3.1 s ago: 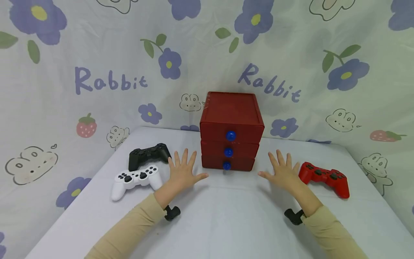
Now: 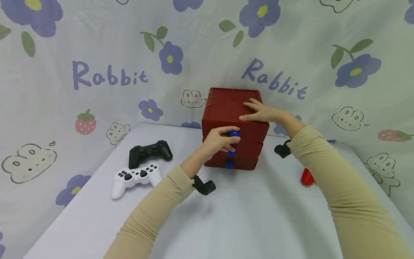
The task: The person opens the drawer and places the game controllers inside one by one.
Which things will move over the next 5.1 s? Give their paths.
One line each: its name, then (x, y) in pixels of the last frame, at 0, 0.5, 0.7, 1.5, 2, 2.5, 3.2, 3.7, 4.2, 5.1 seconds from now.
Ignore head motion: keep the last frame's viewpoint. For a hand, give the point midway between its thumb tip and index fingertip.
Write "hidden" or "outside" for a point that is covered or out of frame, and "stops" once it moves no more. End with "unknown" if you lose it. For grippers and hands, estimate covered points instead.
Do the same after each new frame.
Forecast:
red drawer with blue knob: (236, 132) (236, 137) (236, 140) (236, 149) (235, 151) stops
left hand: (233, 134) (233, 140) (233, 147) (234, 169) (233, 175) (234, 178) (168, 150) (132, 157) (129, 175) (129, 179)

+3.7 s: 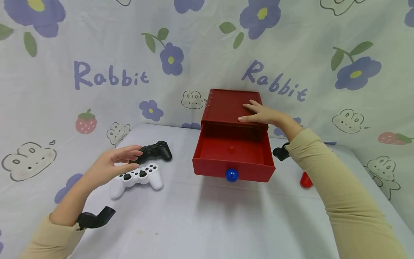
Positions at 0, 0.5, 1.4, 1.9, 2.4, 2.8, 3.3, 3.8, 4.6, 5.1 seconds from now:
white game controller: (136, 176) (138, 175) (138, 175) (142, 164) (146, 146) (147, 132) (154, 117) (171, 111) (211, 117) (229, 127)
left hand: (132, 157) (128, 175) (129, 179) (131, 169) (135, 151) (136, 136) (144, 121) (160, 113) (199, 118) (218, 129)

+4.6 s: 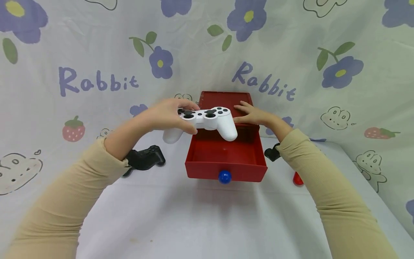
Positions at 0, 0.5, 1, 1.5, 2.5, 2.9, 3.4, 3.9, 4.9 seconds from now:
white game controller: (200, 119) (218, 129) (223, 139) (226, 143) (225, 144) (225, 144) (222, 142) stops
left hand: (189, 121) (209, 131) (215, 141) (217, 146) (217, 145) (215, 140) (217, 163) (222, 185) (224, 169)

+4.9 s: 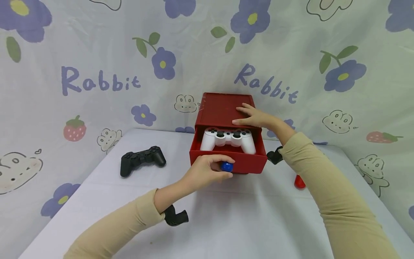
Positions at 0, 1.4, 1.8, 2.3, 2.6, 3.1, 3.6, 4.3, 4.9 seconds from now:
red drawer with blue knob: (228, 154) (228, 137) stops
left hand: (227, 171) (226, 141) (226, 140) (225, 139) (220, 143) (215, 155) (220, 156) (223, 156) (223, 164)

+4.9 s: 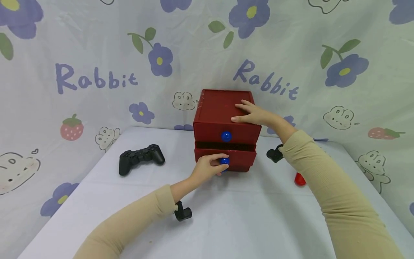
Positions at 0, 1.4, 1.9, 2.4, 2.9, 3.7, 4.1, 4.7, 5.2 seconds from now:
red drawer with blue knob: (226, 157) (226, 167) (225, 170) (225, 171) (225, 174) (225, 177) stops
left hand: (222, 163) (220, 186) (220, 191) (218, 195) (220, 201) (219, 208) (199, 194) (150, 145) (136, 144)

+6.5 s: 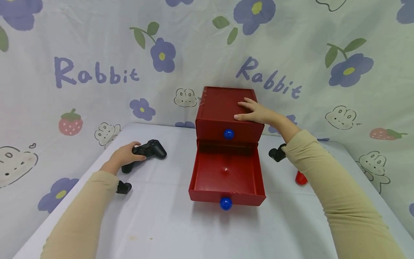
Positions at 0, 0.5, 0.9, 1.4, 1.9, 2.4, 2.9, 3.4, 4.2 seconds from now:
black game controller: (143, 153) (141, 145) (142, 136) (144, 128) (149, 127) (163, 130) (181, 141) (202, 147) (225, 153)
left hand: (135, 152) (132, 145) (133, 136) (135, 128) (141, 127) (156, 133) (171, 142) (192, 151) (216, 155)

